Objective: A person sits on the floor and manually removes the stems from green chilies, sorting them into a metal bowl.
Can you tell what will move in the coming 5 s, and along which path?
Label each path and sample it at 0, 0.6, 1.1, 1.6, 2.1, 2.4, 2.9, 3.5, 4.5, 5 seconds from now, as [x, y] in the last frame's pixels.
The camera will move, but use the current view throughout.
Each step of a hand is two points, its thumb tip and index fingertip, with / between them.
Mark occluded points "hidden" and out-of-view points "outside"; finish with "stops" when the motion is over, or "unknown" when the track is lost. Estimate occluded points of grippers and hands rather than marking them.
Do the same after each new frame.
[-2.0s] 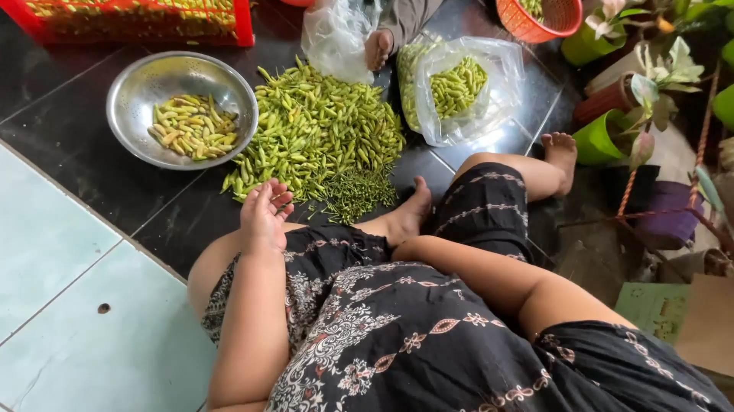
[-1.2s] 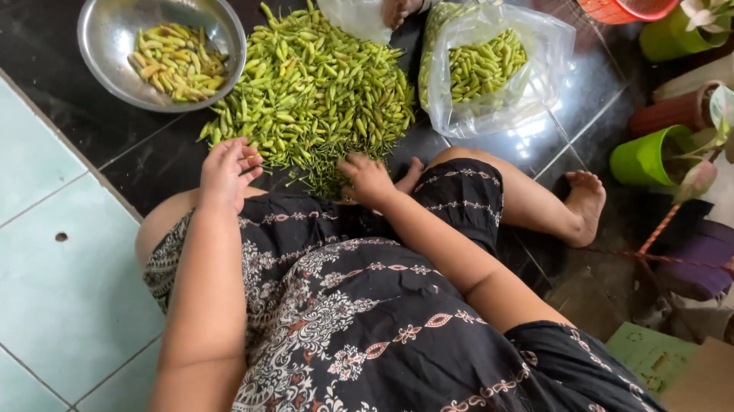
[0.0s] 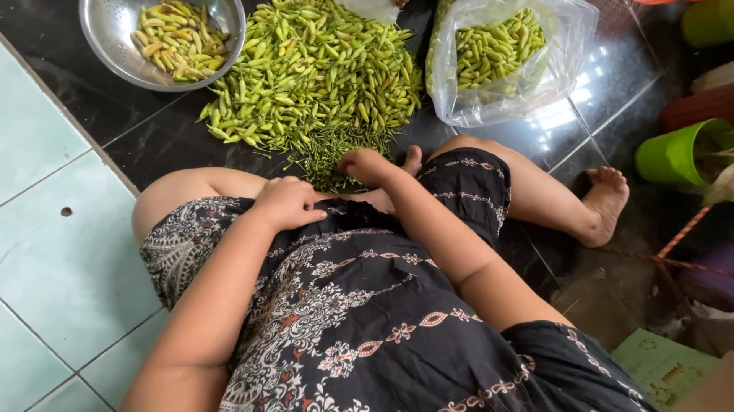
left hand: [322, 214]/[305, 217] [323, 213]/[306, 216] [324, 218]/[310, 218] [327, 221]/[313, 220] [328, 223]/[314, 223] [327, 206]/[312, 210] [255, 85]/[260, 94] [247, 78]/[253, 84] [247, 78]/[252, 85] [251, 82]/[256, 89]
right hand: [349, 169]/[339, 172] [334, 177]/[351, 194] [351, 157]/[372, 165] [357, 148]/[379, 170] [315, 168]/[319, 195] [318, 157]/[317, 180] [335, 147]/[335, 144] [306, 132]/[306, 125] [318, 147]/[326, 142] [324, 138]/[327, 140]

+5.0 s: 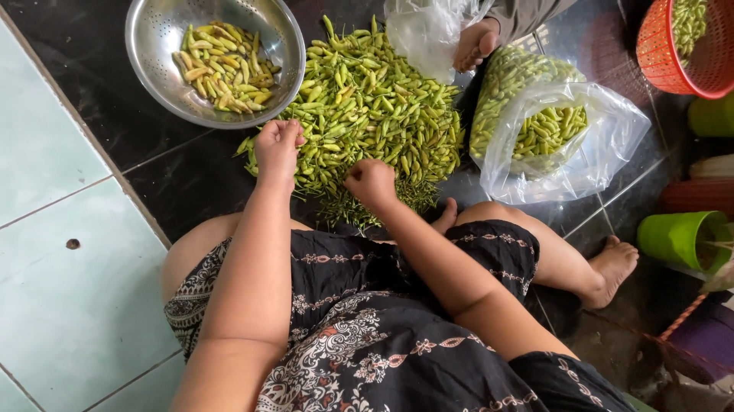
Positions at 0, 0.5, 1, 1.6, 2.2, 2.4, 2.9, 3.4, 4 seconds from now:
green chili: hidden [371, 171] [368, 175] [386, 180] hidden hidden hidden hidden hidden
green chili: hidden hidden hidden hidden hidden hidden [402, 137] [401, 112] [376, 175]
left hand: [295, 123]/[299, 130] [373, 187]/[371, 178] [363, 181]/[362, 177] [386, 186]/[383, 187] [339, 129]/[341, 133] [331, 129]/[337, 135] [355, 142]/[360, 146] [350, 140]/[353, 146] [375, 175]/[369, 179]
right hand: [352, 178]/[354, 180] [373, 170]/[379, 171] [371, 171]/[374, 175] [396, 175]/[400, 184] [392, 176]/[394, 173] [380, 145]/[385, 128] [388, 133]/[393, 121] [387, 112]/[392, 105] [381, 173]/[382, 176]

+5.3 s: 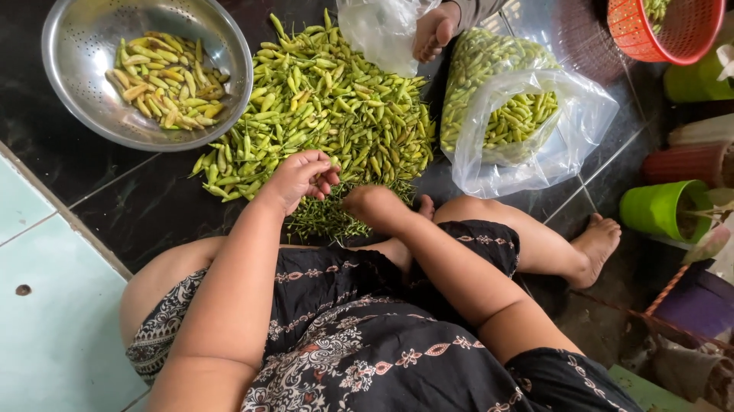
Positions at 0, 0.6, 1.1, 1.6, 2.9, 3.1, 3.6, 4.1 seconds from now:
green chili: hidden hidden [344, 177] [344, 179] [335, 172] [333, 173] [326, 185] [331, 184]
left hand: [329, 164]/[333, 168] [331, 162]/[335, 170] [348, 183]/[346, 183] [343, 183]/[341, 187] [333, 174]/[340, 175] [332, 175]/[341, 176] [338, 169]/[338, 173] [345, 170]/[342, 173]
right hand: [351, 212]/[343, 202] [357, 179]/[360, 179] [344, 180]/[348, 179] [348, 177]/[351, 176] [369, 177]/[377, 176] [365, 180]/[375, 173] [366, 178]/[376, 178] [371, 177]/[371, 167]

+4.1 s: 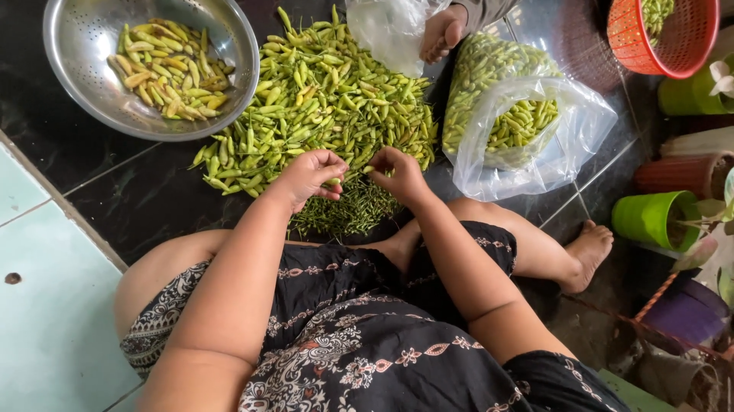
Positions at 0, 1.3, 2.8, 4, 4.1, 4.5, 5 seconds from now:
green chili: [369, 169] [340, 181] hidden hidden hidden hidden hidden
green chili: hidden hidden hidden [348, 182] [345, 183] [319, 180] hidden
left hand: [348, 167]/[345, 170] [336, 181]/[341, 173] [331, 156]/[331, 157] [347, 191]/[344, 187] [346, 190]/[343, 189] [333, 165]/[334, 169] [318, 151]/[326, 154]
right hand: [372, 176]/[373, 165] [366, 191]/[369, 189] [354, 183]/[354, 183] [355, 175]/[359, 181] [351, 178]/[354, 182] [358, 196]/[356, 192] [340, 176]/[346, 181]

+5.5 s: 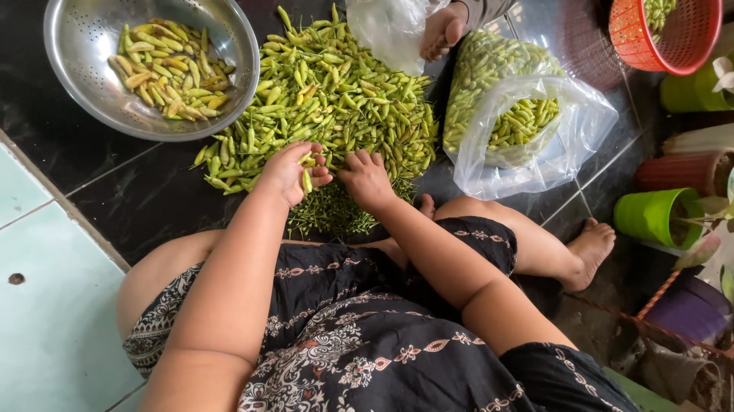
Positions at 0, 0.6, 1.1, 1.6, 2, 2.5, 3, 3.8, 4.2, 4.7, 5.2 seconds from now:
green chili: hidden [364, 162] [343, 176] [342, 176] [333, 168] hidden hidden hidden hidden hidden hidden
left hand: [308, 142]/[317, 146] [310, 138]/[313, 146] [342, 174]/[338, 175] [340, 171]/[336, 174] [332, 161]/[334, 158] [327, 158]/[330, 154] [341, 177]/[339, 174] [331, 159]/[334, 159] [337, 160]/[337, 164] [347, 175]/[347, 173] [352, 182]/[346, 184]
right hand: [339, 175]/[344, 178] [364, 153]/[361, 150] [348, 167]/[347, 164] [346, 162]/[348, 166] [356, 192]/[352, 191] [346, 172]/[347, 166] [348, 167]/[348, 165] [394, 168]/[398, 167] [377, 159]/[389, 155] [367, 165]/[371, 160] [354, 164]/[359, 171]

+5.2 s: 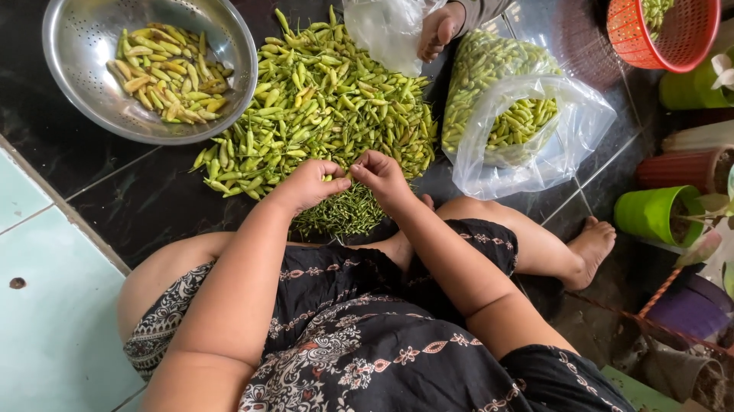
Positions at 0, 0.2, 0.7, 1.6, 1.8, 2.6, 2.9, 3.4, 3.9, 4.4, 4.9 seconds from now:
green chili: hidden hidden hidden [354, 184] [354, 182] [337, 163] [338, 164] hidden hidden hidden hidden
green chili: hidden hidden hidden hidden hidden hidden hidden [394, 159] [369, 168] [350, 174] [342, 176]
left hand: [350, 185]/[344, 186] [350, 187]/[344, 190] [337, 165]/[342, 168] [353, 187]/[349, 184] [351, 185]/[348, 184] [329, 165]/[337, 165] [330, 167]/[339, 166] [331, 176]/[345, 169] [346, 172]/[346, 169] [351, 175]/[344, 174] [345, 176]/[341, 171]
right hand: [352, 167]/[357, 173] [360, 157]/[366, 163] [388, 178]/[401, 181] [367, 189]/[369, 191] [365, 187]/[368, 190] [394, 173]/[393, 166] [388, 162]/[385, 162] [400, 152]/[393, 146] [361, 182]/[372, 162] [353, 179]/[356, 174] [352, 176]/[354, 176]

